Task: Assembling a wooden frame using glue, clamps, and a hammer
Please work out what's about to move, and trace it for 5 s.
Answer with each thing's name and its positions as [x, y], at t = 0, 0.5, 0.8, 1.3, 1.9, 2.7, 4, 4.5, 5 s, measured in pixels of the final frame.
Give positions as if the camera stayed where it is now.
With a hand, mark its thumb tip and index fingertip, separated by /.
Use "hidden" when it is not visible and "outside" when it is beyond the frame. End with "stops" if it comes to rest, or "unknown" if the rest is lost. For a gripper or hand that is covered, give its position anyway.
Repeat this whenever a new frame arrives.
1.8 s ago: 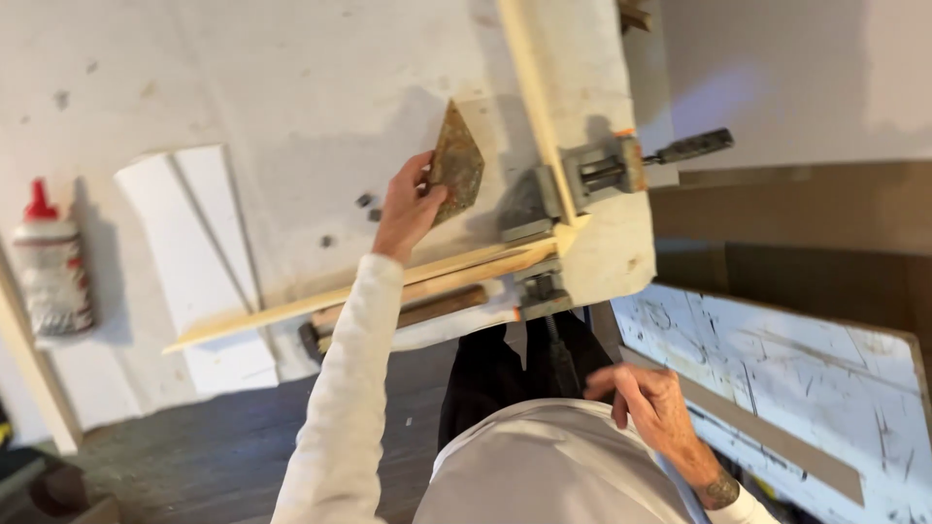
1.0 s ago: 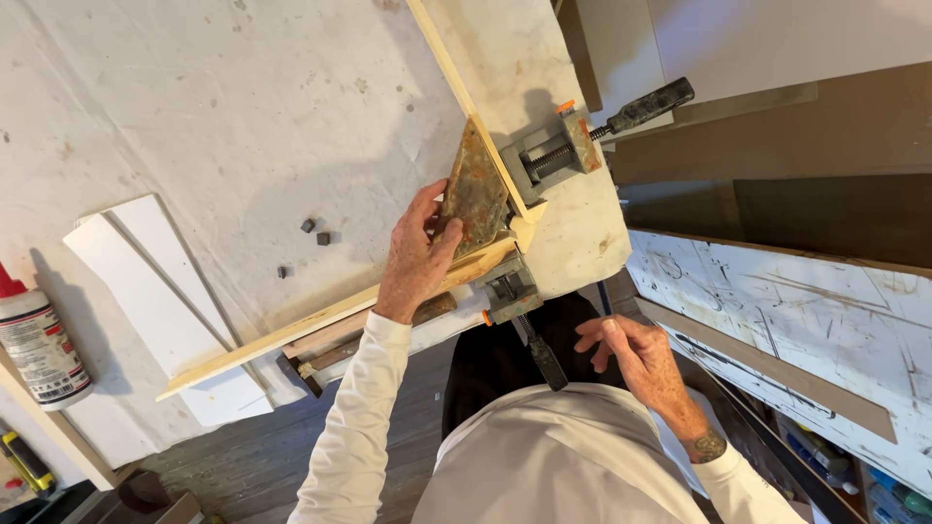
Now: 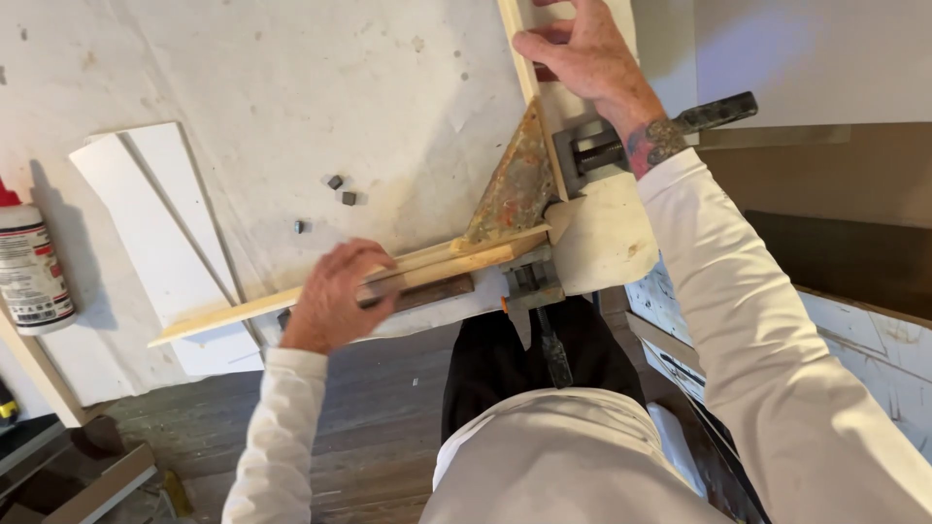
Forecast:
rusty triangular corner block: [517, 186] [517, 186] [517, 186] [514, 165] [514, 168] [515, 175] [528, 145] [521, 139] [522, 139]
short wooden backing strip: [437, 271] [437, 273] [478, 255] [416, 277] [419, 273] [422, 271] [432, 273] stops
long mitered pine frame strip: [291, 297] [336, 283] [347, 280] [363, 266] [364, 268] [349, 270] [340, 285] stops
long mitered pine frame strip: [520, 51] [519, 67] [519, 67] [519, 67] [519, 67] [519, 67] outside outside outside
gray screw clamp with black handle: [600, 151] [600, 151] [600, 151] [600, 151] [600, 151] [600, 151] [600, 151] [616, 149] [620, 147]
left hand: [399, 294]/[395, 268] [414, 284]/[433, 278] [460, 277]/[477, 267] [508, 251]/[527, 238] [510, 253]/[527, 241] [510, 254]/[526, 243] [551, 247]/[559, 182] [553, 238]/[557, 184] [553, 237]/[555, 183]
right hand: [515, 46]/outside [620, 268]/[624, 254] [581, 343]/[575, 324] [541, 382]/[560, 356] [547, 372]/[549, 354] [546, 350]/[524, 351] [528, 51]/[546, 12] [710, 112]/[706, 122] [717, 114]/[727, 125]

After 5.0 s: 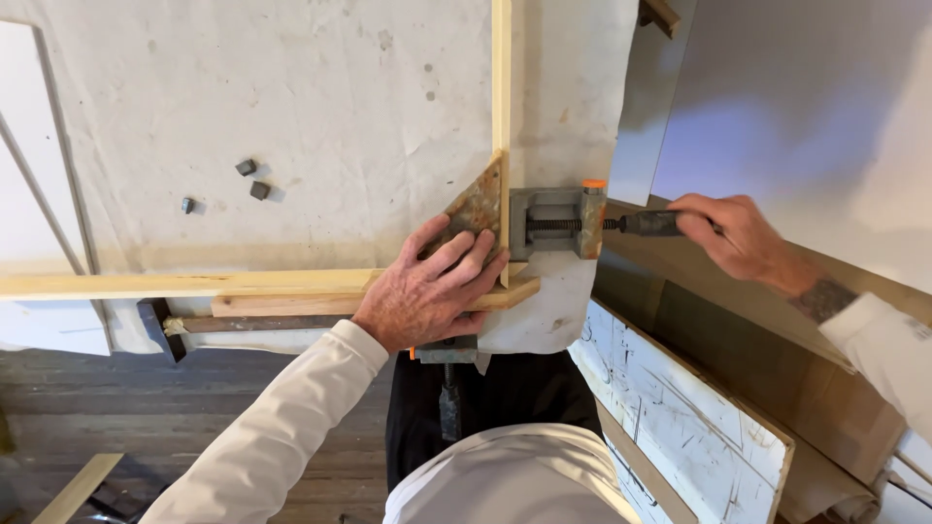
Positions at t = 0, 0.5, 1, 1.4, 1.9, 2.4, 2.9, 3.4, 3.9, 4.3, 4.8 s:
short wooden backing strip: [352, 304] [351, 307] [356, 309] [358, 308] [357, 313] [356, 315] [354, 313] [503, 311] [495, 315] [495, 312] [496, 307]
right hand: [675, 221]/[681, 233] [665, 240]/[663, 204] [653, 234]/[656, 222] [619, 250]/[675, 244] [623, 237]/[653, 243] [624, 232]/[658, 238] [625, 245]/[659, 252] [549, 421]/[519, 405] [439, 382]/[450, 417] [467, 415]/[467, 403] [443, 412]/[448, 413]

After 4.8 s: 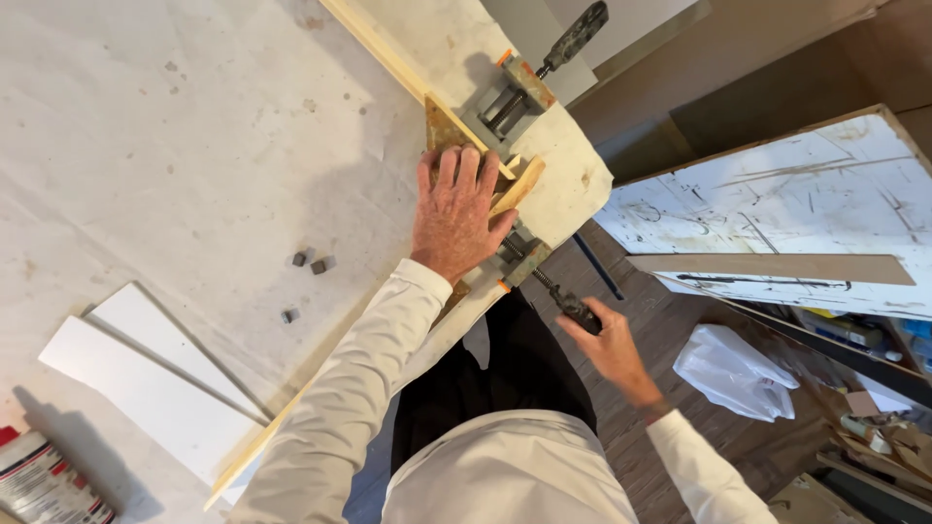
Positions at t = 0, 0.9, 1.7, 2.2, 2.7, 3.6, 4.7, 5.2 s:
rusty triangular corner block: [446, 131] [453, 169] stops
short wooden backing strip: [517, 189] [447, 262] [451, 256] [448, 257] [449, 257] [455, 258] [445, 265] [444, 266]
long mitered pine frame strip: [335, 351] [409, 286] [408, 284] [404, 287] [404, 288] [396, 291] stops
gray screw clamp with black handle: [524, 259] [513, 238] [513, 238] [513, 238] [513, 238] [513, 238] [511, 269] [510, 268]
left hand: [509, 213]/[490, 156] [407, 286]/[406, 274] [412, 276]/[415, 262] [412, 277]/[415, 261] [414, 275]/[417, 259] [413, 281]/[413, 265] stops
right hand: [565, 315]/[570, 313] [480, 252]/[525, 176] [487, 238]/[506, 192] [487, 235]/[506, 190] [486, 234]/[505, 191] [494, 236]/[515, 194] [566, 332]/[577, 298] [570, 327]/[575, 295]

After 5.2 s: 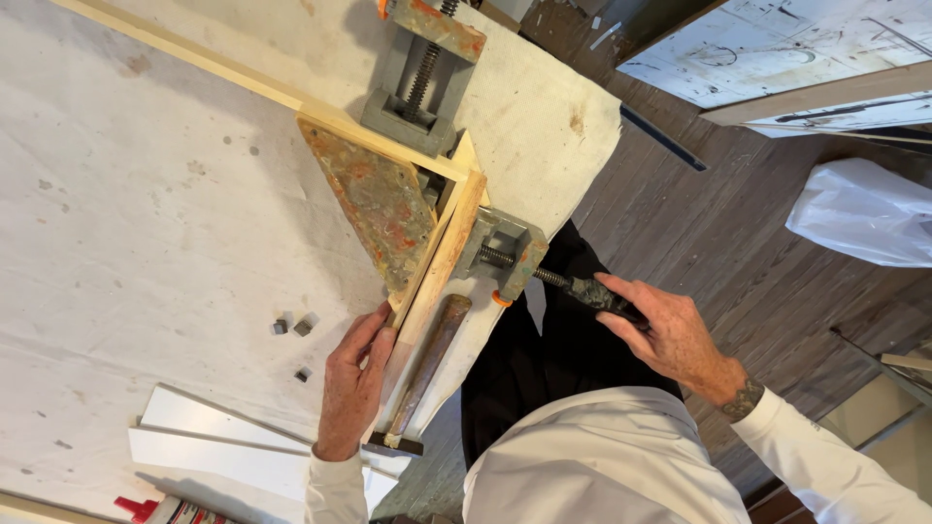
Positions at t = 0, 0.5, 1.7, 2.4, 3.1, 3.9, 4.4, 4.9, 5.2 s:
rusty triangular corner block: [379, 198] [379, 198] [325, 152] [330, 139] [341, 140] [413, 217] [336, 145] [410, 222] [411, 214]
short wooden backing strip: [428, 294] [426, 293] [406, 313] [413, 312] [421, 321] [420, 307] [418, 306] stops
long mitered pine frame strip: [398, 320] [395, 322] [377, 352] stops
left hand: [389, 331]/[392, 304] [389, 332]/[390, 303] [455, 260]/[444, 179] [458, 253]/[416, 181] [445, 253]/[420, 189] [451, 249]/[427, 167] [457, 259]/[423, 156] [458, 250]/[426, 156] [458, 236]/[431, 149]
right hand: [604, 319]/[602, 277] [612, 284]/[579, 312] [597, 293]/[594, 317] [440, 171]/[455, 163] [451, 163]/[459, 149] [595, 300]/[586, 267] [576, 305]/[579, 273] [444, 191]/[498, 152] [518, 171]/[520, 118]

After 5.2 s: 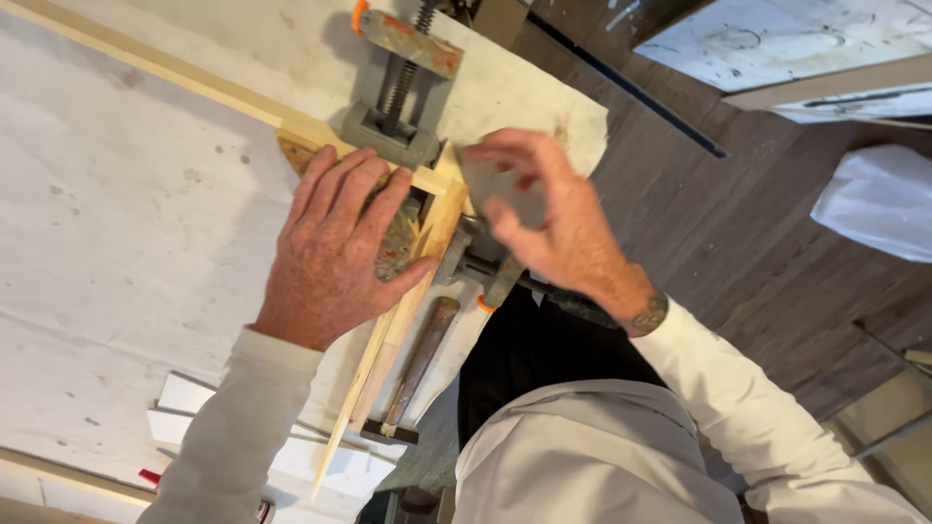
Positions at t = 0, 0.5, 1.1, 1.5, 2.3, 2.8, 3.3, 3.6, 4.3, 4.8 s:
rusty triangular corner block: [390, 236] [391, 230] [398, 229] [394, 224] [355, 235] stops
gray screw clamp with black handle: [492, 271] [492, 271] [492, 271] [492, 271] [492, 271] [492, 271] [492, 271] [510, 277] [531, 245] [514, 261]
gray screw clamp with black handle: [403, 68] [403, 68] [403, 68] [403, 68] [403, 68] [403, 68] [403, 68] [463, 37] [443, 9] [356, 137]
left hand: [438, 255]/[407, 176] [441, 251]/[409, 173] [447, 246]/[414, 169] [438, 256]/[409, 169] outside/[660, 349] outside [616, 398]/[587, 362] [590, 304]/[602, 304] [601, 252]/[608, 294] [575, 264]/[589, 302]
right hand: [493, 196]/[495, 144] [483, 258]/[497, 145] [483, 273]/[499, 146] [658, 159]/[606, 151] outside/[701, 506] outside/[739, 455] [524, 16]/outside outside outside [441, 200]/[460, 154]

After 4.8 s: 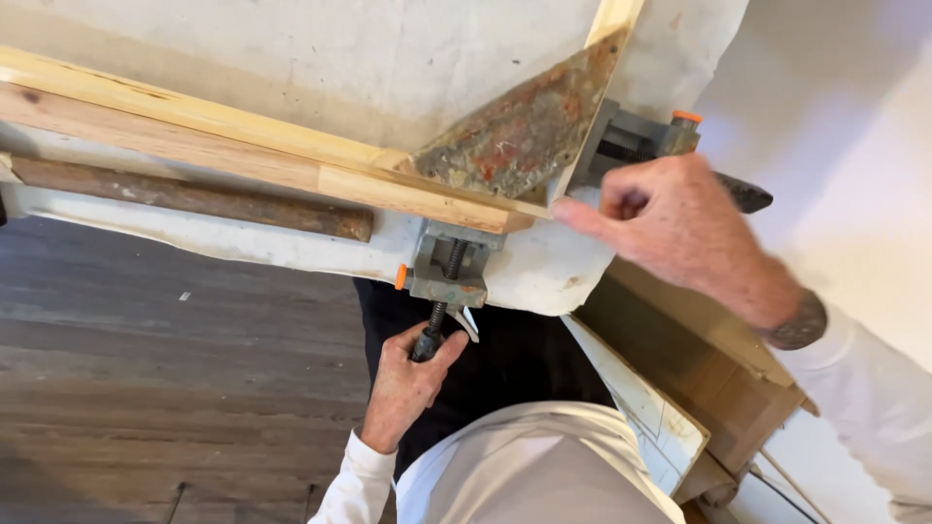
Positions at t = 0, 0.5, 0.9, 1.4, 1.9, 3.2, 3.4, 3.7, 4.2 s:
rusty triangular corner block: [524, 134] [524, 134] [524, 134] [524, 134] [524, 134] [577, 60] [571, 61] [552, 84] [537, 102]
gray screw clamp with black handle: [652, 141] [652, 141] [652, 141] [652, 141] [652, 141] [652, 141] [652, 141] [630, 148] [622, 154]
left hand: [464, 332]/[434, 362] [466, 337]/[428, 333] [544, 272]/[545, 236] [530, 245]/[550, 222] [533, 238]/[552, 222] [594, 225]/[596, 194] [541, 185]/[577, 159] [529, 217]/[560, 182] [521, 236]/[558, 180]
right hand: [561, 215]/[635, 240] [610, 227]/[613, 224] [583, 211]/[595, 213] [570, 211]/[589, 210] [575, 212]/[588, 215] [570, 192]/[584, 211] [656, 187]/[666, 171] [679, 222]/[702, 223] [676, 173]/[706, 195]

